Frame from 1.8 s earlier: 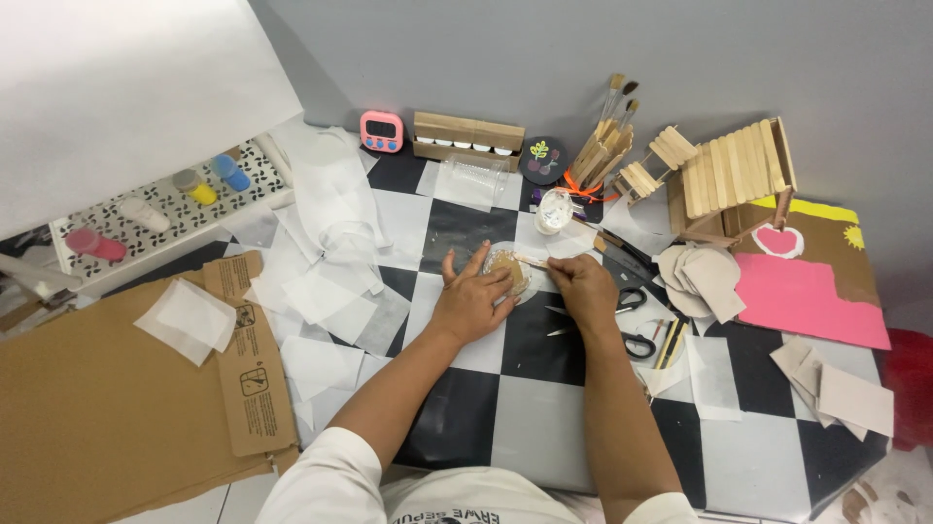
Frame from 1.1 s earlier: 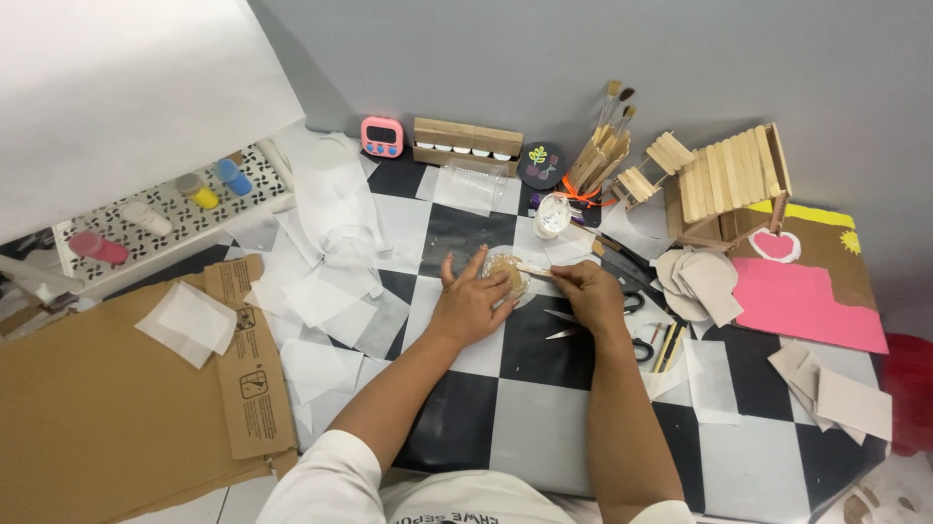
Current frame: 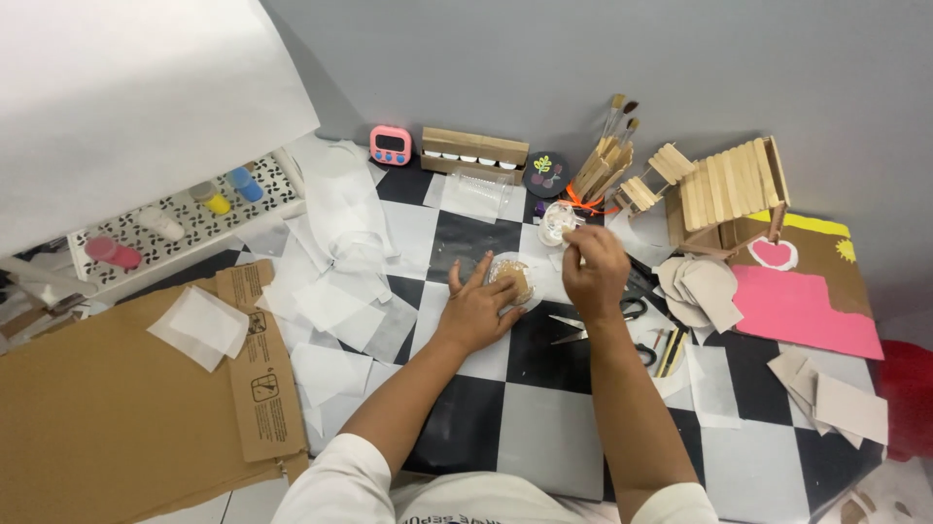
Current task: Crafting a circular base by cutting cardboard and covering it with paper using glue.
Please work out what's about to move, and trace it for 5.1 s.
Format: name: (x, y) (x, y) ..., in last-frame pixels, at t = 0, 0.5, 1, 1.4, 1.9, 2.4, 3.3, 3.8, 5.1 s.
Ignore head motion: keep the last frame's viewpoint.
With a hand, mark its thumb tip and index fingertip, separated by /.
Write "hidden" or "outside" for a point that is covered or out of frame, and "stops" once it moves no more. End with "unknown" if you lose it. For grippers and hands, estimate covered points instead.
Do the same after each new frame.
left hand: (526, 309)/(517, 292) (524, 308)/(517, 292) (524, 308)/(517, 291) (524, 309)/(518, 294) (524, 309)/(518, 293) (512, 302)/(516, 295) (515, 301)/(516, 293) (516, 301)/(517, 294) (514, 285)/(518, 286)
right hand: (577, 240)/(562, 237) (552, 268)/(536, 260) (542, 271)/(529, 265) (537, 275)/(527, 248) (538, 276)/(521, 247) (556, 288)/(550, 280) (551, 283)/(545, 272) (548, 308)/(549, 259) (544, 298)/(544, 302)

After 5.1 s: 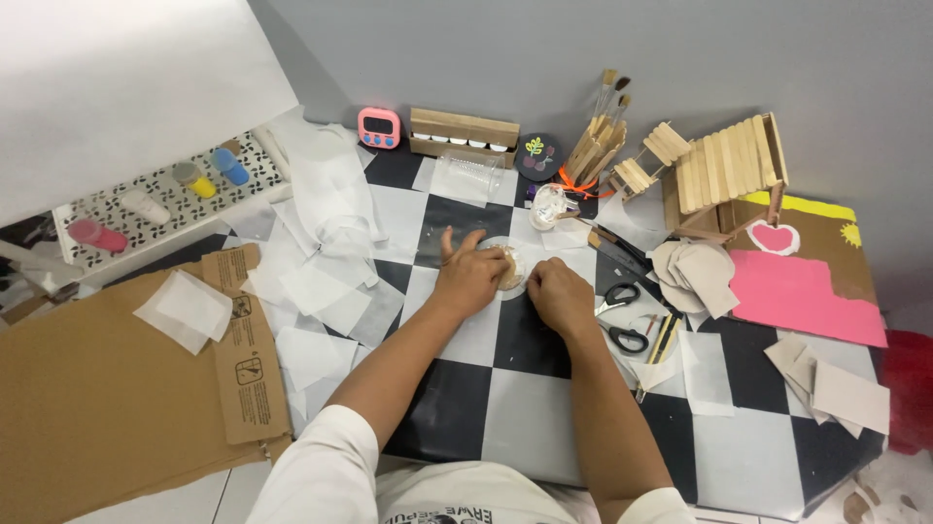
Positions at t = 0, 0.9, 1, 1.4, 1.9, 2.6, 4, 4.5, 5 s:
left hand: (502, 268)/(507, 269) (479, 254)/(482, 245) (486, 260)/(495, 252) (473, 251)/(484, 247) (510, 276)/(513, 270) (511, 280)/(515, 271) (513, 280)/(512, 272) (507, 270)/(506, 278) (490, 274)/(493, 279)
right hand: (534, 281)/(534, 285) (531, 282)/(532, 281) (536, 282)/(533, 274) (549, 276)/(543, 261) (550, 254)/(541, 242) (529, 244)/(528, 242) (546, 263)/(526, 258) (554, 269)/(533, 266) (538, 279)/(524, 272)

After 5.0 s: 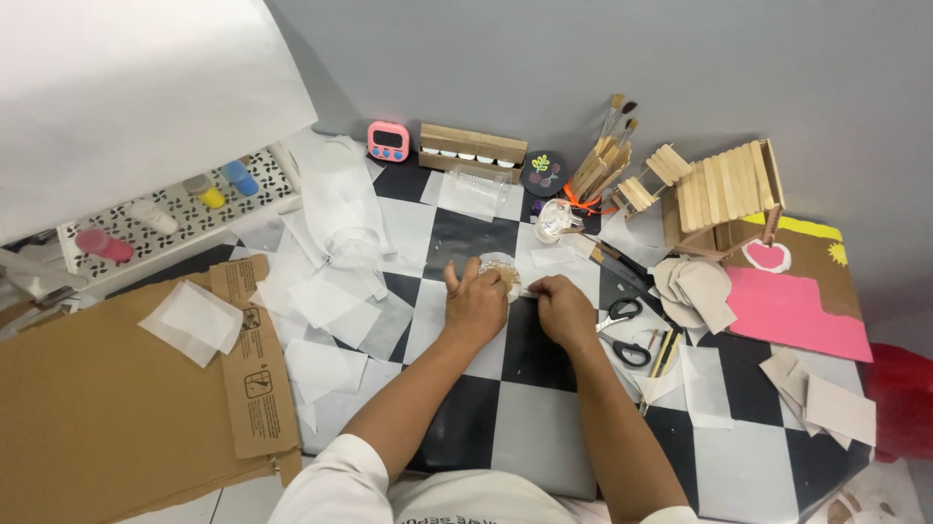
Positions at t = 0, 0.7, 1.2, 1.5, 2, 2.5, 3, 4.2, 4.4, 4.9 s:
right hand: (546, 295)/(532, 288) (546, 298)/(537, 291) (536, 296)/(528, 276) (535, 303)/(533, 273) (551, 306)/(538, 306) (538, 316)/(534, 325) (534, 312)/(532, 324) (515, 308)/(517, 312) (523, 304)/(518, 310) (532, 315)/(517, 300)

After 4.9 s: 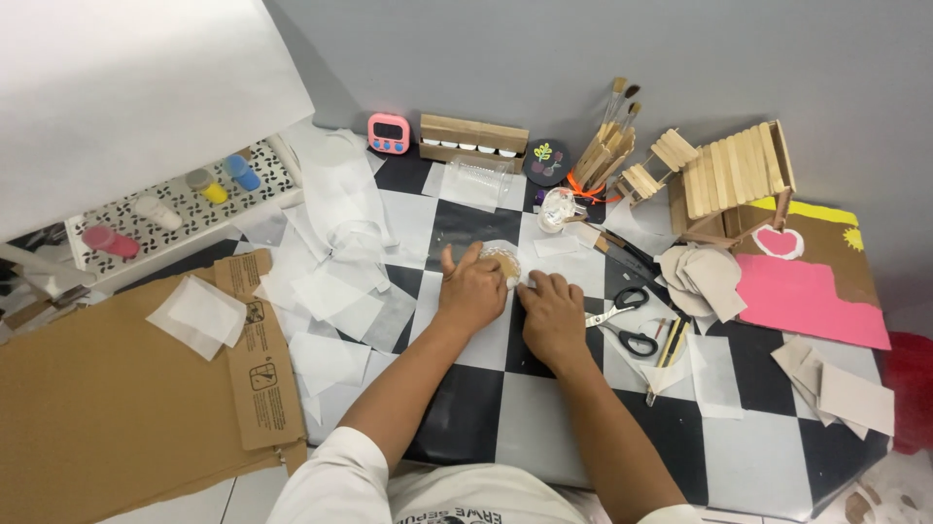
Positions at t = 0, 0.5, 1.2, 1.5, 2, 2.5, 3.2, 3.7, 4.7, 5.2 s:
left hand: (499, 277)/(499, 280) (485, 278)/(497, 277) (483, 277)/(497, 278) (483, 278)/(498, 278) (484, 277)/(498, 278) (482, 277)/(496, 278) (481, 278)/(497, 279) (480, 279)/(496, 278) (497, 289)/(496, 274) (492, 277)/(491, 273)
right hand: (535, 305)/(519, 291) (531, 315)/(511, 312) (523, 320)/(499, 298) (521, 318)/(503, 293) (514, 320)/(501, 293) (511, 319)/(498, 297) (510, 303)/(508, 287) (506, 286)/(505, 288) (502, 280)/(511, 277) (501, 279)/(507, 275)

